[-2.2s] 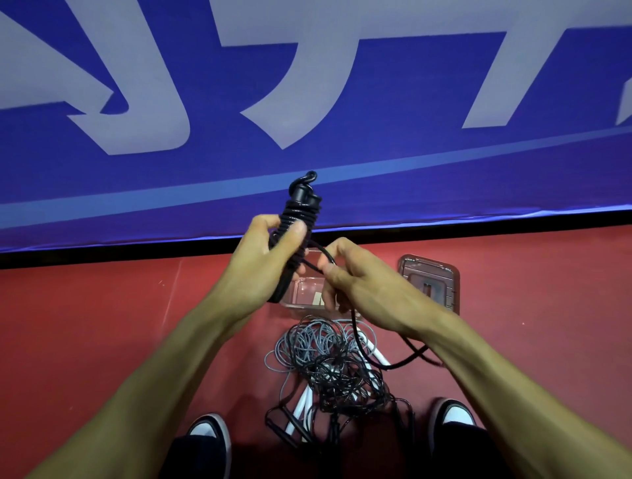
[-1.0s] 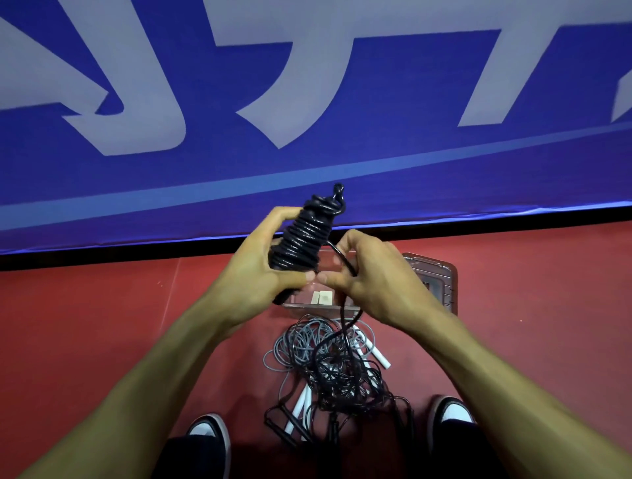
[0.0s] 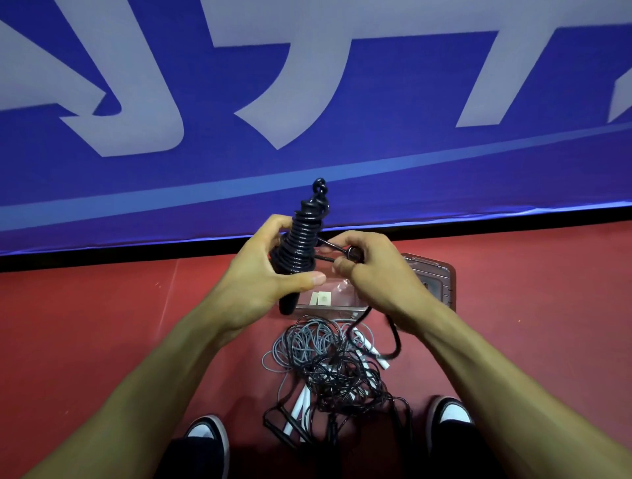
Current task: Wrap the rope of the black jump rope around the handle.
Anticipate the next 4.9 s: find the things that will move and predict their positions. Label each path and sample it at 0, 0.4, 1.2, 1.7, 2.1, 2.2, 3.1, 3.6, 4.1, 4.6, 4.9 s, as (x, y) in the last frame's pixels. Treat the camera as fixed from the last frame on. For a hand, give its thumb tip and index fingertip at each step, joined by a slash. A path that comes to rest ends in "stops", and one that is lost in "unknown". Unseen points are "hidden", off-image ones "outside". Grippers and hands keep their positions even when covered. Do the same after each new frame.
glossy black jump rope: (301, 246) (304, 244) (299, 238) (296, 235) (291, 240) (287, 241) (302, 252) (287, 244) (304, 252) (292, 250) (297, 251)
left hand: (327, 278)/(313, 233) (327, 266)/(309, 250) (315, 258)/(304, 232) (302, 231)/(309, 226) (329, 272)/(302, 237) (325, 273)/(297, 236) (322, 273)/(311, 251) (312, 262)/(299, 252) (322, 255)/(323, 249) (319, 269)/(303, 248) (332, 264)/(305, 251)
right hand: (334, 260)/(320, 259) (345, 255)/(328, 265) (336, 255)/(332, 262) (318, 262)/(340, 267) (317, 270)/(318, 269) (314, 268)/(317, 267) (320, 268)/(327, 277) (335, 234)/(343, 272) (335, 268)/(335, 262) (323, 274)/(318, 264) (330, 276)/(335, 264)

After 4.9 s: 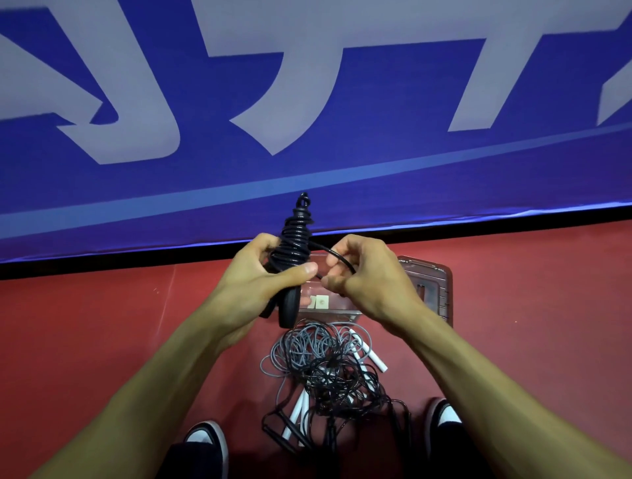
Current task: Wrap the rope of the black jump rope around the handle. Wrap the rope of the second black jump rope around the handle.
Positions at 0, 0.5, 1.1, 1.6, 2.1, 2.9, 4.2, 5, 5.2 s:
glossy black jump rope: (291, 256) (309, 252) (377, 278) (420, 348) (429, 371) (427, 373) (436, 368) stops
left hand: (325, 269)/(299, 256) (344, 270)/(321, 228) (393, 297)/(381, 265) (432, 348)/(425, 343) (431, 367)/(422, 361) (432, 371)/(421, 358) (396, 360)/(390, 350) (332, 396)/(336, 394) (319, 425)/(324, 423)
right hand: (324, 280)/(329, 269) (332, 296)/(333, 264) (405, 298)/(399, 293) (430, 351)/(442, 352) (434, 370)/(441, 367) (437, 366)/(441, 359) (420, 362)/(426, 360) (348, 387)/(349, 399) (354, 407)/(348, 421)

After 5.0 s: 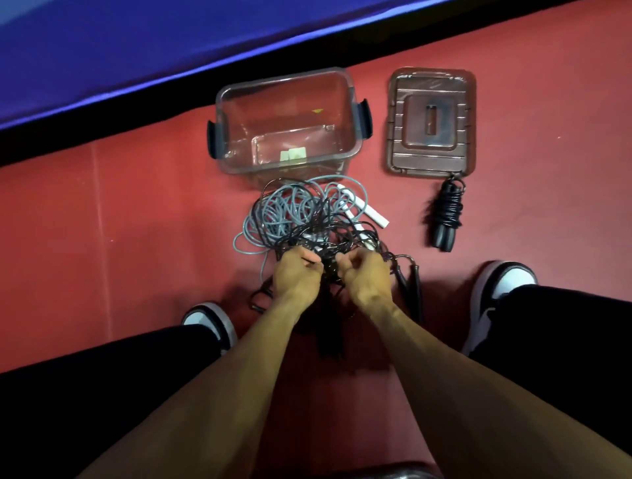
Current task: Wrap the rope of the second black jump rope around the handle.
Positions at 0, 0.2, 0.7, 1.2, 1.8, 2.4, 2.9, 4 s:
black jump rope with slim handles: (263, 296) (263, 296) (263, 296) (263, 296) (246, 301) (239, 300) (198, 250) hidden
left hand: (319, 267)/(322, 264) (307, 298)/(314, 296) (318, 319)/(323, 317) (302, 309)/(297, 304) (264, 315)/(253, 311) (253, 285)/(264, 292) (212, 176)/(254, 205) outside
right hand: (338, 253)/(340, 266) (347, 274)/(342, 289) (340, 315)/(331, 311) (328, 304)/(321, 322) (277, 306)/(275, 298) (265, 316)/(265, 309) (268, 238)/(251, 240) outside

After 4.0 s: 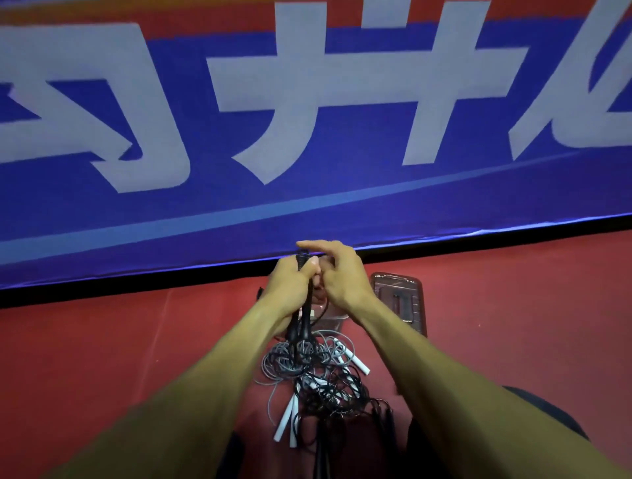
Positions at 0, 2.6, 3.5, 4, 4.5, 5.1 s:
black jump rope with slim handles: (301, 296) (297, 246) (304, 261) (301, 261) (304, 248) (311, 248)
left hand: (313, 259)/(320, 276) (318, 259)/(311, 272) (316, 262)/(318, 267) (317, 258)/(321, 262) (311, 265)/(308, 266) (324, 263)/(307, 278)
right hand: (327, 266)/(300, 248) (318, 236)/(327, 256) (310, 251)/(314, 267) (322, 245)/(320, 254) (320, 254)/(324, 271) (310, 244)/(324, 269)

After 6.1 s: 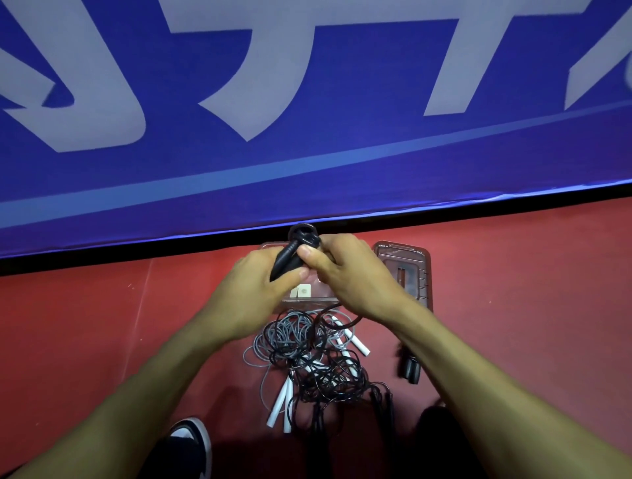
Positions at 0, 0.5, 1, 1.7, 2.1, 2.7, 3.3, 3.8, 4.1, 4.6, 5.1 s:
black jump rope with slim handles: (287, 262) (303, 262) (290, 283) (272, 272) (289, 255) (290, 284) (299, 280) (299, 274) (296, 279) (299, 265) (287, 290)
left hand: (308, 268)/(300, 281) (317, 266)/(297, 266) (311, 271)/(307, 286) (297, 261)/(297, 276) (293, 248)/(290, 280) (321, 267)/(321, 286) (321, 286)/(294, 282) (308, 281)/(300, 277) (317, 282)/(310, 304) (310, 269)/(295, 266) (320, 271)/(309, 284)
right hand: (300, 246)/(311, 272) (304, 236)/(323, 264) (335, 221)/(320, 235) (309, 255)/(298, 237) (312, 243)/(317, 257) (295, 245)/(306, 259) (303, 261)/(318, 281) (298, 248)/(333, 283) (305, 261)/(312, 271) (299, 244)/(329, 281) (302, 227)/(310, 253)

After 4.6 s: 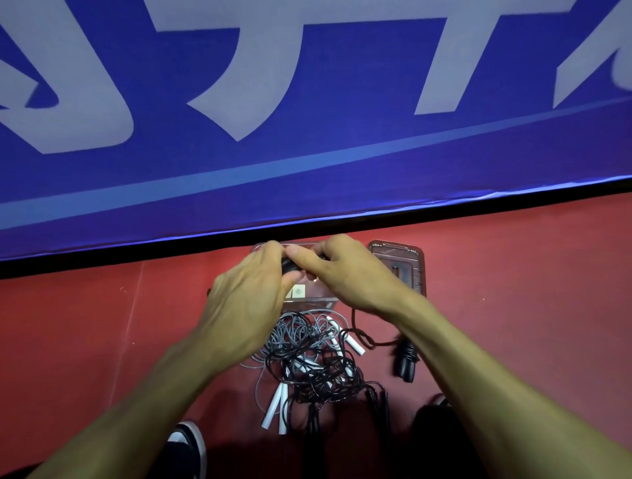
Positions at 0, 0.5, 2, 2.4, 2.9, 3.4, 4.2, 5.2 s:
black jump rope with slim handles: (288, 266) (276, 291) (288, 273) (287, 283) (291, 266) (285, 267) (285, 256) (285, 257)
left hand: (299, 269)/(284, 266) (309, 271)/(298, 284) (297, 292)/(273, 300) (318, 309)/(300, 323) (297, 270)/(285, 274) (290, 275)/(279, 278) (292, 267)/(281, 271) (306, 267)/(305, 277)
right hand: (287, 244)/(319, 281) (290, 227)/(299, 254) (284, 231)/(305, 272) (276, 242)/(291, 287) (283, 244)/(301, 276) (277, 234)/(288, 283) (308, 253)/(305, 281) (313, 239)/(305, 277)

